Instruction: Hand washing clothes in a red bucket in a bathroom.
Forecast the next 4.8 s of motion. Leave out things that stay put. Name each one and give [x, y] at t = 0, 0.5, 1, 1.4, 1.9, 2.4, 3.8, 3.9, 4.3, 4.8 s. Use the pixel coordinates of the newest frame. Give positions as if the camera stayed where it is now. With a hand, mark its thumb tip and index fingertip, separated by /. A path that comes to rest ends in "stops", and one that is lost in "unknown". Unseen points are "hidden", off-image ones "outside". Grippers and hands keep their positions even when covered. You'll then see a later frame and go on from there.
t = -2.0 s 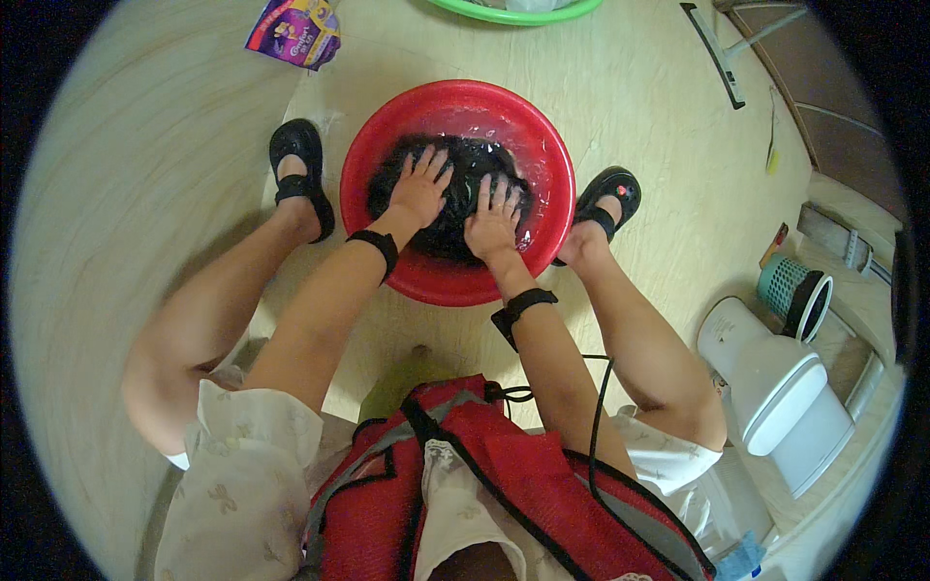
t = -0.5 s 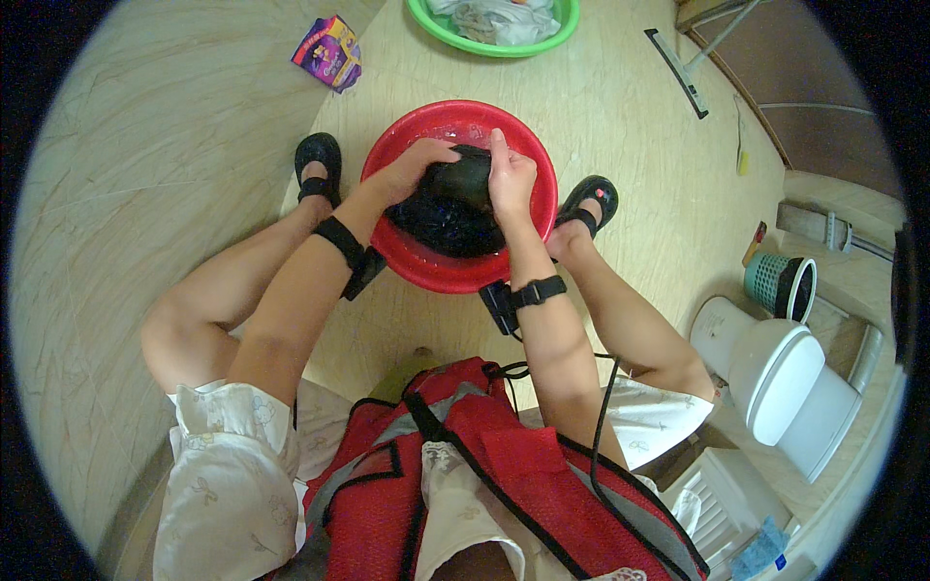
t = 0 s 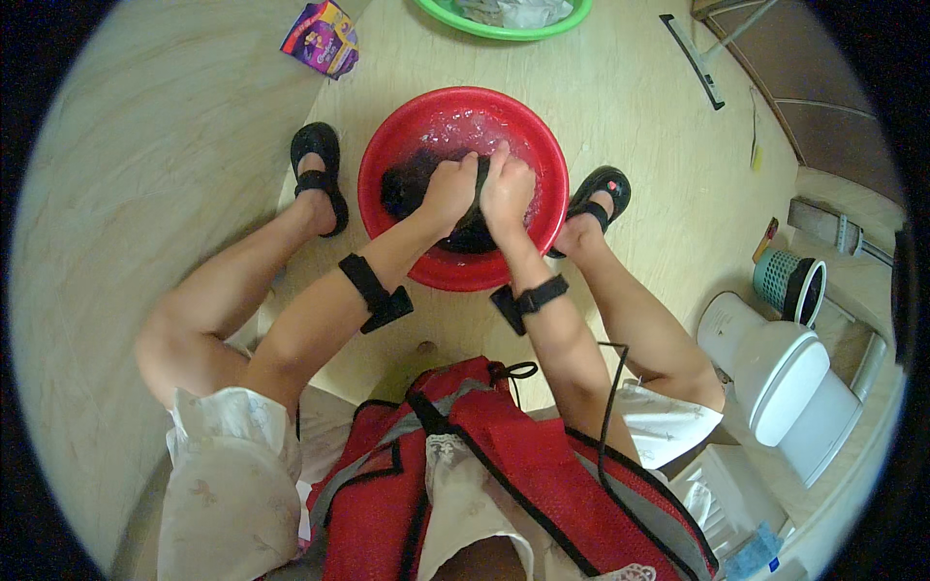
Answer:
small dark olive garment: [477, 189] [450, 170] [465, 154] [451, 183] [479, 175] [482, 166] [467, 161] [472, 159] [470, 175] [466, 144]
large black garment: [418, 196] [418, 196] [418, 196] [418, 196] [418, 196] [418, 196] [431, 203] [442, 205] [450, 217] [442, 196]
left hand: [473, 153]/[474, 177] [445, 123]/[461, 135] [451, 134]/[452, 126] [453, 140]/[471, 153] [467, 120]/[497, 146] [437, 159]/[417, 133] [465, 192]/[468, 155] [458, 201]/[465, 162] [456, 191]/[464, 165] [435, 118]/[447, 134]
right hand: [502, 143]/[488, 170] [468, 186]/[478, 179] [497, 108]/[503, 114] [457, 140]/[456, 163] [502, 171]/[507, 169] [544, 150]/[535, 134] [469, 192]/[478, 152] [470, 204]/[473, 161] [474, 204]/[477, 196] [500, 144]/[494, 137]

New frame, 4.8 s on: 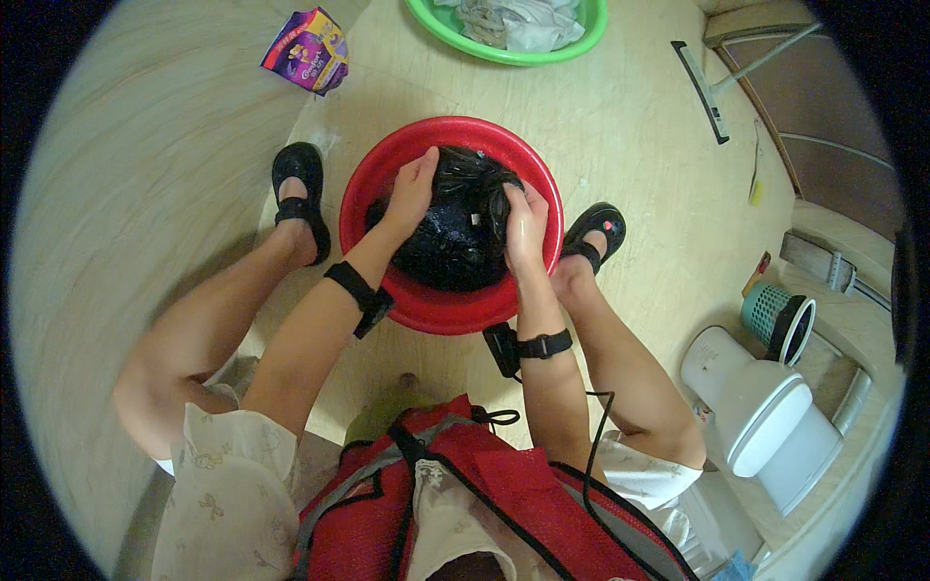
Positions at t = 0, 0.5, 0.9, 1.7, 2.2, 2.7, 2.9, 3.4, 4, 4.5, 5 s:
small dark olive garment: [468, 182] [476, 221] [455, 217] [479, 184] [441, 202] [456, 204] [463, 209] [449, 205] [481, 198] [471, 209] [468, 205]
left hand: [436, 152]/[447, 168] [477, 181]/[488, 195] [438, 199]/[435, 175] [463, 191]/[467, 179] [446, 174]/[472, 178] [459, 200]/[444, 168] [462, 231]/[466, 194] [423, 185]/[426, 167] [469, 164]/[470, 193] [471, 188]/[479, 202] [451, 177]/[427, 165]
right hand: [504, 187]/[498, 176] [507, 171]/[500, 192] [473, 237]/[494, 204] [501, 179]/[496, 172] [446, 182]/[451, 191] [471, 211]/[493, 187] [465, 231]/[478, 198] [475, 226]/[487, 198] [471, 195]/[477, 193] [481, 193]/[479, 209] [492, 201]/[511, 200]

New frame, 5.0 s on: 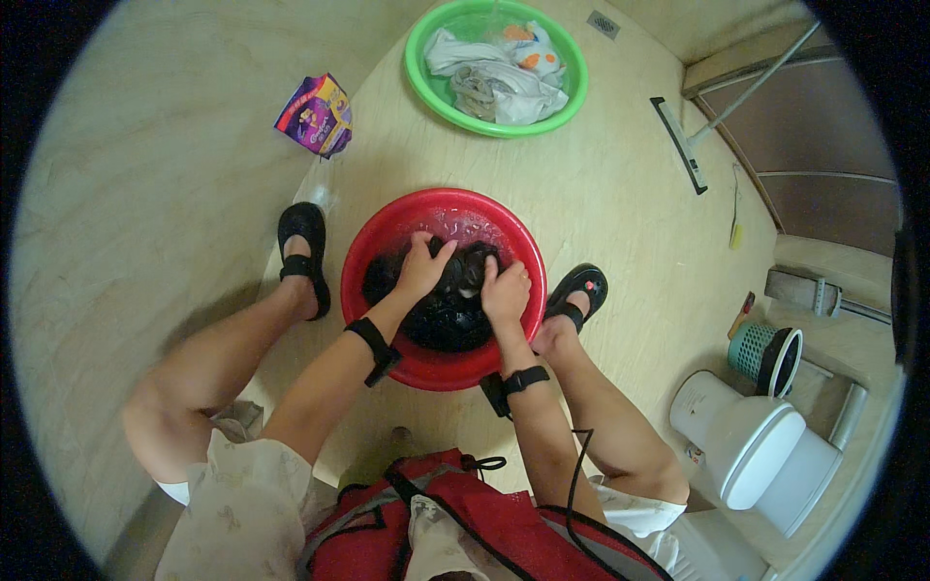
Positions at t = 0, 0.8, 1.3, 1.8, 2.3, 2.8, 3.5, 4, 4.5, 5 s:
small dark olive garment: [465, 270] [454, 271] [472, 291] [460, 268] [432, 239] [393, 277] [449, 284] [461, 281] [471, 283] [489, 304]
left hand: [449, 244]/[428, 232] [434, 271]/[431, 244] [469, 309]/[470, 285] [494, 255]/[501, 233] [472, 195]/[465, 187] [423, 272]/[424, 247] [434, 318]/[428, 285] [447, 294]/[449, 253] [415, 263]/[406, 245] [455, 284]/[433, 274]
right hand: [487, 267]/[504, 266] [466, 294]/[478, 268] [501, 284]/[522, 250] [572, 155]/[602, 89] unknown

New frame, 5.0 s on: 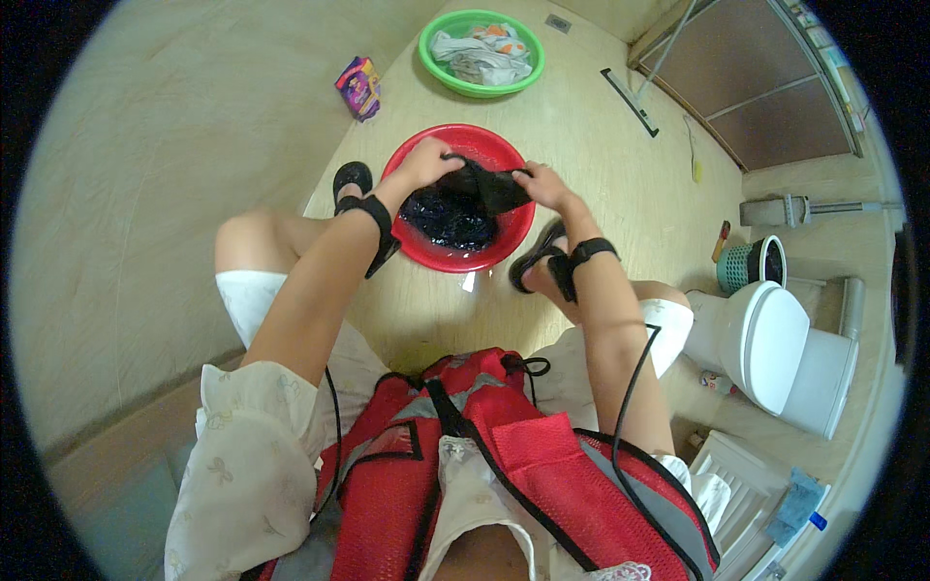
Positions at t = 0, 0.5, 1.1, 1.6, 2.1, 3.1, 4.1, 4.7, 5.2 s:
small dark olive garment: [487, 184] [464, 212] [455, 206] [458, 207] [486, 138] [472, 184] [464, 186] [452, 204] [463, 181]
large black garment: [448, 219] [447, 215] [454, 182] [433, 167] stops
left hand: [461, 164]/[446, 164] [445, 222]/[452, 196] [440, 214]/[449, 187] [447, 203]/[445, 189] [488, 113]/[493, 116] [457, 163]/[478, 160] [465, 188]/[471, 181] [454, 177]/[456, 179] [467, 175]/[468, 168]
right hand: [514, 173]/[521, 175] [462, 236]/[486, 208] [462, 221]/[486, 188] [468, 219]/[473, 205] [471, 159]/[495, 129] [489, 220]/[499, 162] [450, 228]/[449, 204] [469, 226]/[476, 189] [477, 194]/[489, 171]

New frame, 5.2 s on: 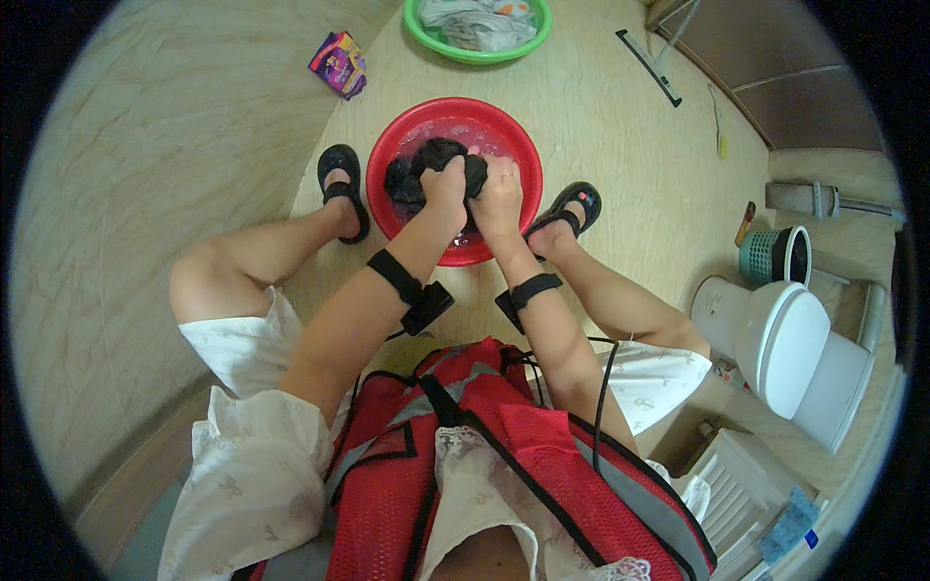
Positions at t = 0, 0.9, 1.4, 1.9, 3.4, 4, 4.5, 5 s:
small dark olive garment: [455, 168] [462, 180] [455, 189] [454, 210] [429, 233] [460, 98] [474, 19] [474, 19]
large black garment: [405, 183] [405, 183] [405, 183] [405, 183] [405, 183] [405, 183] [440, 175] [437, 188]
left hand: [460, 161]/[461, 152] [457, 177]/[466, 171] [456, 176]/[468, 169] [476, 181]/[477, 190] [450, 227]/[436, 216] [459, 79]/[465, 76] [430, 166]/[430, 151] [421, 222]/[430, 178]
right hand: [472, 183]/[484, 157] [439, 226]/[460, 188] [506, 139]/[458, 154] [451, 143]/[445, 168] [461, 215]/[464, 213] [474, 128]/[475, 118] [470, 160]/[470, 149] [439, 232]/[456, 186]

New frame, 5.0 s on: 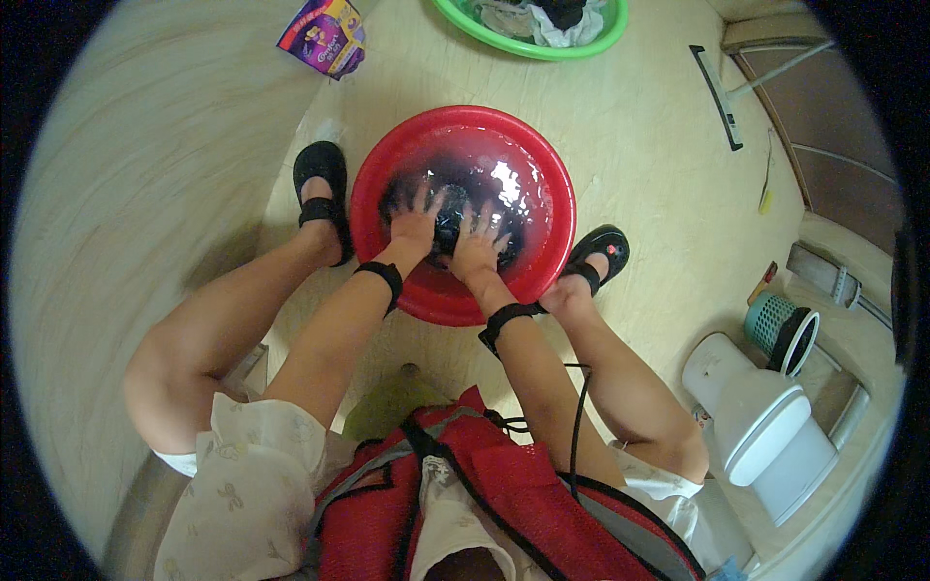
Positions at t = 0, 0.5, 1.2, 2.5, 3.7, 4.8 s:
large black garment: [449, 218] [461, 216] [457, 237] [472, 366] [404, 572] hidden
left hand: [423, 239]/[441, 189] [453, 224]/[436, 168] [456, 224]/[458, 216] [482, 264]/[482, 244] [305, 407]/[307, 376] unknown
right hand: [444, 259]/[472, 206] [482, 239]/[482, 212] [484, 238]/[492, 212] [514, 299]/[538, 289] [508, 330]/[512, 305] unknown

